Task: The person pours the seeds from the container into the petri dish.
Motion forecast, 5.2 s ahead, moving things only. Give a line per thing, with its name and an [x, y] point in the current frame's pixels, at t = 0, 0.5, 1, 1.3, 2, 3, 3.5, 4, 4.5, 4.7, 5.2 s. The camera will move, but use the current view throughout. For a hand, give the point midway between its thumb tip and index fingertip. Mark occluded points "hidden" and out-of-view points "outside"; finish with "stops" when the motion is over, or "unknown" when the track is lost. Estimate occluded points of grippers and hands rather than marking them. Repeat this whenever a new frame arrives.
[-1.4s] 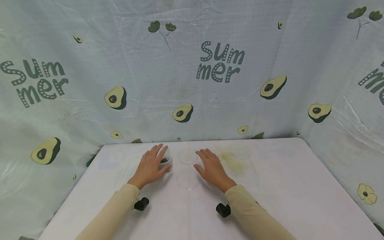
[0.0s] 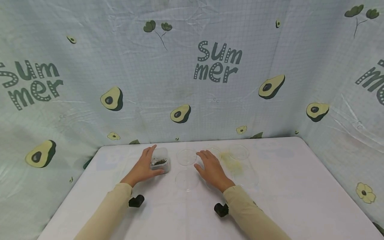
clear square plastic seed container: [160, 161] [160, 161] [159, 160] [159, 160] [160, 156] [164, 151] [167, 150] [170, 149] [172, 149] stops
left hand: [158, 158] [155, 158] [154, 159] [154, 159] [156, 156] [160, 150] [162, 148] [166, 148] stops

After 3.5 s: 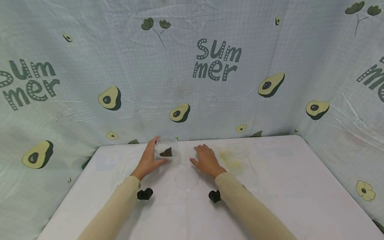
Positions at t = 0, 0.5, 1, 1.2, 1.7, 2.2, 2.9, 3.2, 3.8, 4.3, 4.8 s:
clear square plastic seed container: [167, 149] [170, 149] [172, 149] [173, 149] [175, 149] [176, 148] [178, 149] [179, 148] [182, 148] stops

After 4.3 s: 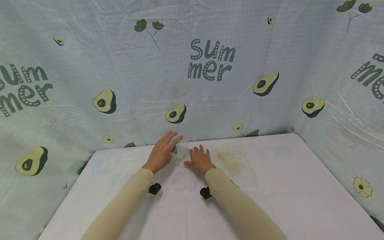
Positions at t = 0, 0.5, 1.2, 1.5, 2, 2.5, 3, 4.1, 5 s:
clear square plastic seed container: [179, 148] [180, 148] [181, 148] [181, 148] [181, 149] [181, 149] [179, 149] [171, 151] [162, 155]
left hand: [174, 144] [175, 143] [176, 144] [176, 145] [176, 146] [176, 146] [172, 145] [163, 147] [156, 154]

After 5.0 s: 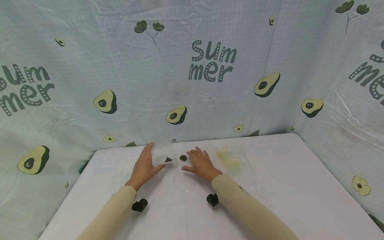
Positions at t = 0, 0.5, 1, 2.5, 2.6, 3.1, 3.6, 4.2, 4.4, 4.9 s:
clear round petri dish lid: [185, 181] [185, 181] [185, 181] [185, 181] [185, 181] [185, 181] [184, 179] [186, 173] [187, 171] [187, 168]
right hand: [182, 160] [179, 164] [177, 169] [178, 182] [178, 181] [178, 181] [177, 178] [179, 172] [179, 170] [179, 167]

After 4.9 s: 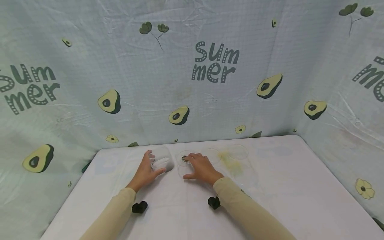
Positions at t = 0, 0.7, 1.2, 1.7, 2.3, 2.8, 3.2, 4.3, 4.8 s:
clear round petri dish lid: [188, 169] [187, 165] [186, 162] [186, 160] stops
right hand: [181, 168] [181, 165] [181, 163] [180, 162] [179, 160] [180, 159] [180, 159] [190, 155] [193, 153]

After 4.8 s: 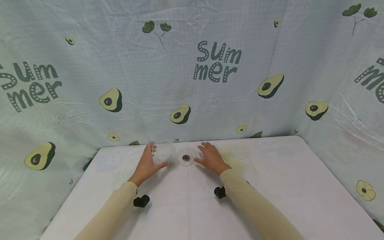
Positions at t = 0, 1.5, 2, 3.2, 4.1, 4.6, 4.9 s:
clear square plastic seed container: [164, 153] [173, 147] [180, 146] [191, 143] [198, 143] [200, 144] [201, 144]
left hand: [158, 152] [168, 146] [174, 144] [185, 140] [192, 139] [195, 140] [196, 140]
right hand: [194, 153] [208, 153] [212, 154] [213, 155] unknown

